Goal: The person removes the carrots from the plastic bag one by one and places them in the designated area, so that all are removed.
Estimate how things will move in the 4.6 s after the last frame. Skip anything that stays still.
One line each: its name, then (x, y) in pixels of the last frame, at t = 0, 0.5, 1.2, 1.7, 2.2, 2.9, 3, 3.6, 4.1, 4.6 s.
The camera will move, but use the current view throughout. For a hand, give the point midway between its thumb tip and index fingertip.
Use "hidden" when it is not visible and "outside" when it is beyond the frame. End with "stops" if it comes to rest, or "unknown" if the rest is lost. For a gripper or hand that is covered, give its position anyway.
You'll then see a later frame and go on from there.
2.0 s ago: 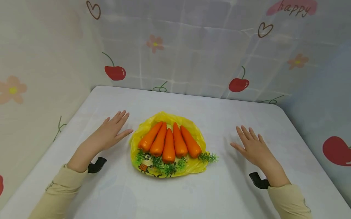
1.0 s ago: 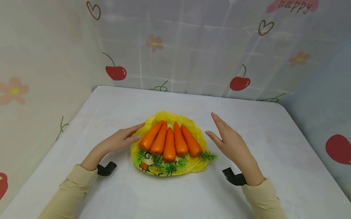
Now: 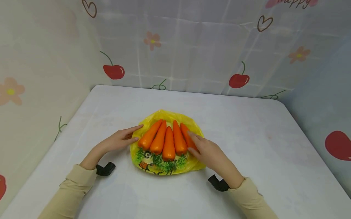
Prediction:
orange carrot with green leaves: (188, 138) (188, 138) (190, 138) (190, 138) (194, 137) (206, 126) (209, 123) (214, 129) stops
right hand: (189, 141) (190, 146) (192, 142) (193, 141) (197, 136) (212, 126) (216, 125) (222, 130) stops

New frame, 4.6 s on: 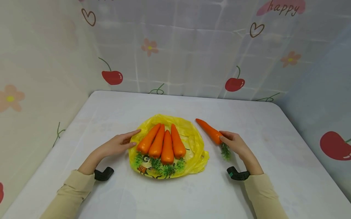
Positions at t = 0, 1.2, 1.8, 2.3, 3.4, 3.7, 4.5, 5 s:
orange carrot with green leaves: (211, 131) (209, 137) (214, 140) stops
right hand: (220, 134) (217, 140) (219, 136) (214, 130) (180, 143) (179, 143) (178, 141) (176, 144)

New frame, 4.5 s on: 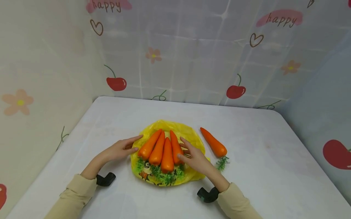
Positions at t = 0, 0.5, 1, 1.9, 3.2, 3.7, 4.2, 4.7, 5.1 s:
orange carrot with green leaves: (176, 148) (176, 147) (175, 146) (174, 147) (177, 141) (183, 135) (194, 128) (213, 124) (226, 121)
right hand: (179, 146) (178, 149) (176, 151) (173, 151) (178, 144) (185, 138) (197, 130) (215, 123) (230, 123)

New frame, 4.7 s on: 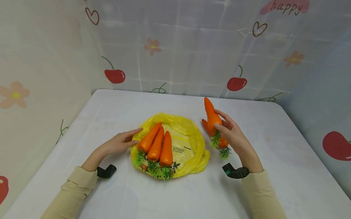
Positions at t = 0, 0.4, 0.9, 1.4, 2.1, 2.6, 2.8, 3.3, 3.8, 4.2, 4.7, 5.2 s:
orange carrot with green leaves: (213, 117) (226, 114) (235, 121) (233, 127) (230, 132) stops
right hand: (215, 117) (230, 117) (239, 123) (236, 130) (233, 135) (231, 136) (232, 135) (233, 135) (239, 128) (234, 118) (198, 128) (178, 143)

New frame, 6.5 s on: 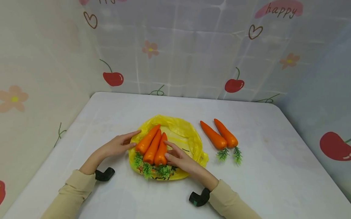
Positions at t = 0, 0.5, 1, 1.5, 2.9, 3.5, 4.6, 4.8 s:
orange carrot with green leaves: (161, 151) (162, 152) (163, 150) (163, 149) (177, 134) (193, 122) (241, 113) (245, 115)
right hand: (166, 148) (164, 149) (165, 152) (164, 150) (180, 134) (198, 123) (246, 114) (250, 116)

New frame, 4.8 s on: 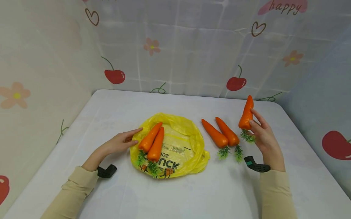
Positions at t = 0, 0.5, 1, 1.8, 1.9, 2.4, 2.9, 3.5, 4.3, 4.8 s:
orange carrot with green leaves: (247, 114) (248, 121) (246, 126) (241, 130) (241, 130) (238, 130) stops
right hand: (251, 114) (253, 121) (249, 126) (243, 130) (243, 131) (243, 131) (245, 129) (250, 126) (235, 107) (205, 105)

